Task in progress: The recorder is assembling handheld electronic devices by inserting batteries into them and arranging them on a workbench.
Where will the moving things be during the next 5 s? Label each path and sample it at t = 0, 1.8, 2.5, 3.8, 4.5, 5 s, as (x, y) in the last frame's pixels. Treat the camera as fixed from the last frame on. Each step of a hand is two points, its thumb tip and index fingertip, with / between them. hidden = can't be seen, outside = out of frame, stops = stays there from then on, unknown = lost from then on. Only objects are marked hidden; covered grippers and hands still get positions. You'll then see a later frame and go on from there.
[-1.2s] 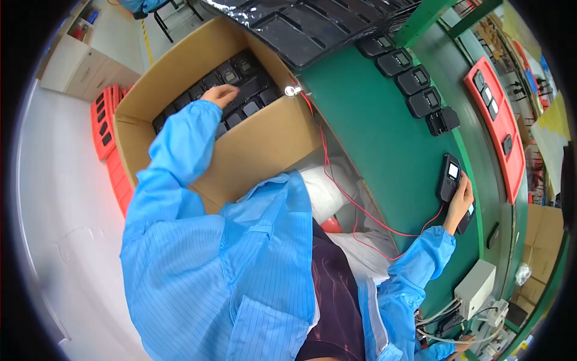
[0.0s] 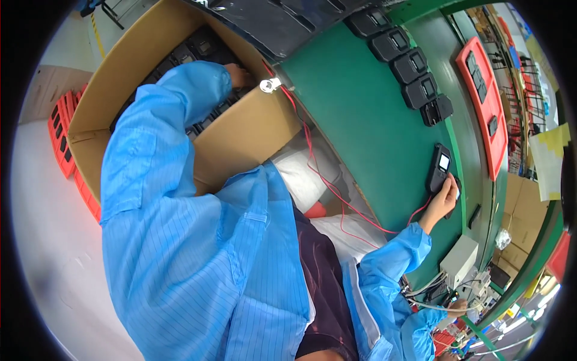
black handheld device: hidden (444, 170) (432, 217) (440, 188) stops
black handheld device: (453, 199) (453, 199) (453, 199) (453, 199) (481, 190) (486, 201)
black handheld device: hidden (133, 62) (462, 143) hidden (467, 182) (467, 182)
black handheld device: hidden (125, 69) hidden (458, 141) stops
black handheld device: hidden (136, 55) hidden (458, 147) (476, 171) (476, 171)
left hand: (234, 87)/(251, 80) (159, 67)/(140, 42) (443, 139)/(457, 122) (453, 170)/(464, 151) (411, 194)/(429, 186) (402, 220)/(434, 209)

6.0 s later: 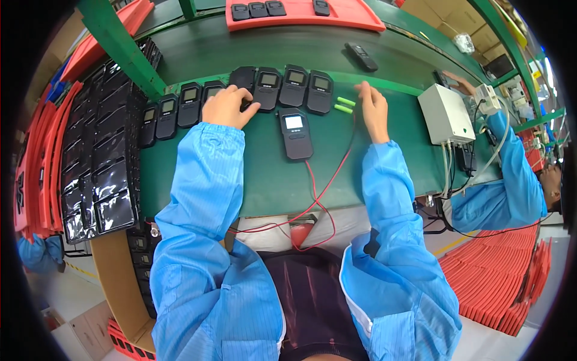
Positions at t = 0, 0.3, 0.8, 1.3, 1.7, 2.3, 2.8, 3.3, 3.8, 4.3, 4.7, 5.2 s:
black handheld device: (241, 83) (240, 86) (221, 94) (273, 102) (263, 87) (259, 90) (277, 91) (337, 74) (339, 69) (361, 87) (368, 107) (372, 108)
black handheld device: (212, 93) (212, 93) (212, 93) (212, 93) (212, 93) (212, 93) (212, 93) (212, 93) (242, 101) (250, 93) (256, 87) (256, 87)
black handheld device: (188, 105) (188, 105) (188, 105) (188, 105) (188, 105) (188, 105) (188, 105) (188, 105) (219, 94) (225, 92) (231, 90) (231, 90)
black handheld device: (167, 116) (167, 116) (167, 116) (167, 116) (167, 116) (167, 116) (167, 116) (170, 108) (193, 96) (200, 96) (207, 96) (207, 96)
black handheld device: (148, 125) (148, 125) (148, 125) (148, 125) (148, 125) (148, 125) (148, 125) (157, 119) (169, 111) (177, 105) (186, 99) (186, 99)
green dummy batteries with red wire: (344, 106) (344, 106) (318, 75) (279, 86) (277, 84) (271, 111) hidden hidden hidden hidden hidden hidden
left hand: (253, 105)/(244, 100) (255, 107)/(240, 103) (245, 87)/(236, 93) (275, 93)/(265, 83) (258, 85)/(265, 71) (272, 93)/(258, 73) (274, 97)/(262, 68) (194, 104)/(167, 90) (233, 100)/(199, 83) unknown
right hand: (360, 86)/(357, 86) (344, 111)/(350, 108) (324, 75)/(328, 66) (298, 84)/(290, 74) (290, 91)/(286, 81) (265, 123)/(272, 92) (275, 111)/(282, 84) (341, 69)/(335, 70) (342, 65)/(334, 65) (369, 76)/(359, 80) (374, 95)/(372, 96) (302, 92)/(310, 73)

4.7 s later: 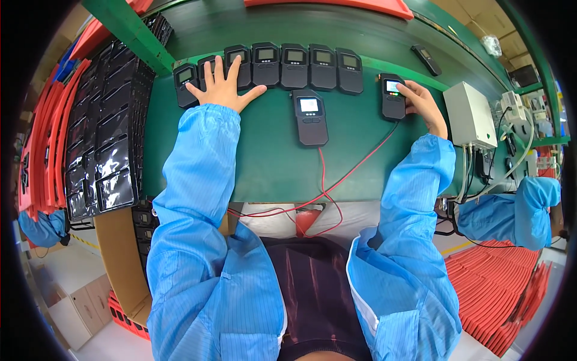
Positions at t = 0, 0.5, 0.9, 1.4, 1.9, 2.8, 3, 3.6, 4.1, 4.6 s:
black handheld device: (310, 118) (310, 118) (310, 118) (310, 118) (310, 118) (310, 118) (310, 118) (310, 118) (321, 129) (288, 83)
right hand: (399, 85)/(397, 86) (323, 73)/(333, 54) (309, 85)/(319, 54) unknown

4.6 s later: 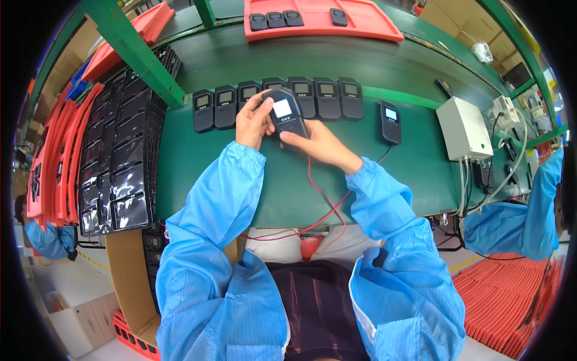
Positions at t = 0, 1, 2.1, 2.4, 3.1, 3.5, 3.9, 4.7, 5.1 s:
black handheld device: (287, 118) (288, 117) (282, 127) (279, 129) (284, 130) (292, 105) (373, 70) (432, 81) (432, 81)
black handheld device: (351, 98) (351, 98) (351, 98) (351, 98) (351, 98) (351, 98) (352, 96) (353, 91) (303, 99)
left hand: (272, 103)/(272, 92) (290, 112)/(284, 98) (267, 105)/(271, 102) (258, 109)/(266, 106) (255, 110)/(263, 107) (261, 106)/(273, 106) (287, 119)/(285, 122) (296, 133)/(293, 133) (290, 115)/(289, 116)
right hand: (289, 128)/(282, 125) (305, 111)/(295, 133) (290, 144)/(296, 140) (275, 155)/(277, 152) (276, 156)/(285, 139) (299, 113)/(298, 109) (369, 79)/(355, 79) (348, 102)/(350, 87) (344, 95)/(337, 81)

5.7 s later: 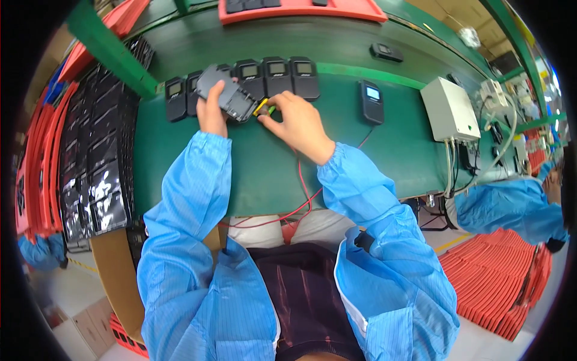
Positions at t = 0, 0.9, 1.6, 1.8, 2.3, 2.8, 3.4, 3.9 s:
black handheld device: (226, 93) (244, 101) (236, 102) (220, 105) (221, 106) (223, 107) (231, 106) (239, 105)
yellow and green dummy batteries with red wire: (264, 107) (264, 103) (259, 106) (251, 106) (251, 109) (251, 112) (250, 108) (259, 107)
left hand: (218, 81)/(216, 76) (258, 96)/(235, 82) (249, 96)/(231, 86) (240, 99)/(242, 92) (232, 99)/(229, 90) (228, 95)/(234, 93) (227, 92)/(233, 91) (237, 96)/(228, 81)
right hand: (264, 117)/(273, 103) (259, 120)/(268, 97) (264, 115)/(266, 101) (259, 117)/(261, 102) (254, 120)/(257, 105) (254, 122)/(258, 107) (249, 126)/(256, 102) (253, 125)/(261, 92)

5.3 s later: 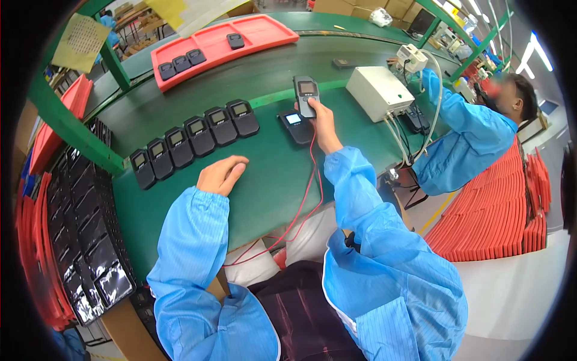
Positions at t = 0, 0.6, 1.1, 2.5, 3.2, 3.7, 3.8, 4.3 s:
black handheld device: (296, 126) (271, 166) (250, 157) (238, 135) (214, 136) (226, 132) (224, 131) (224, 140)
black handheld device: (307, 97) (286, 125) (302, 127) (282, 122) stops
left hand: (241, 165)/(244, 160) (272, 169)/(250, 139) (254, 158)/(237, 129) (220, 127)/(210, 110) (198, 128)/(185, 116) (211, 128)/(196, 111) (209, 129)/(194, 112) (202, 129)/(197, 115)
right hand: (311, 98)/(303, 101) (294, 126)/(281, 128) (311, 125)/(309, 135) (281, 102)/(279, 101) (226, 124)/(216, 148) (240, 115)/(222, 138) (239, 117)/(222, 137) (238, 115)/(216, 132)

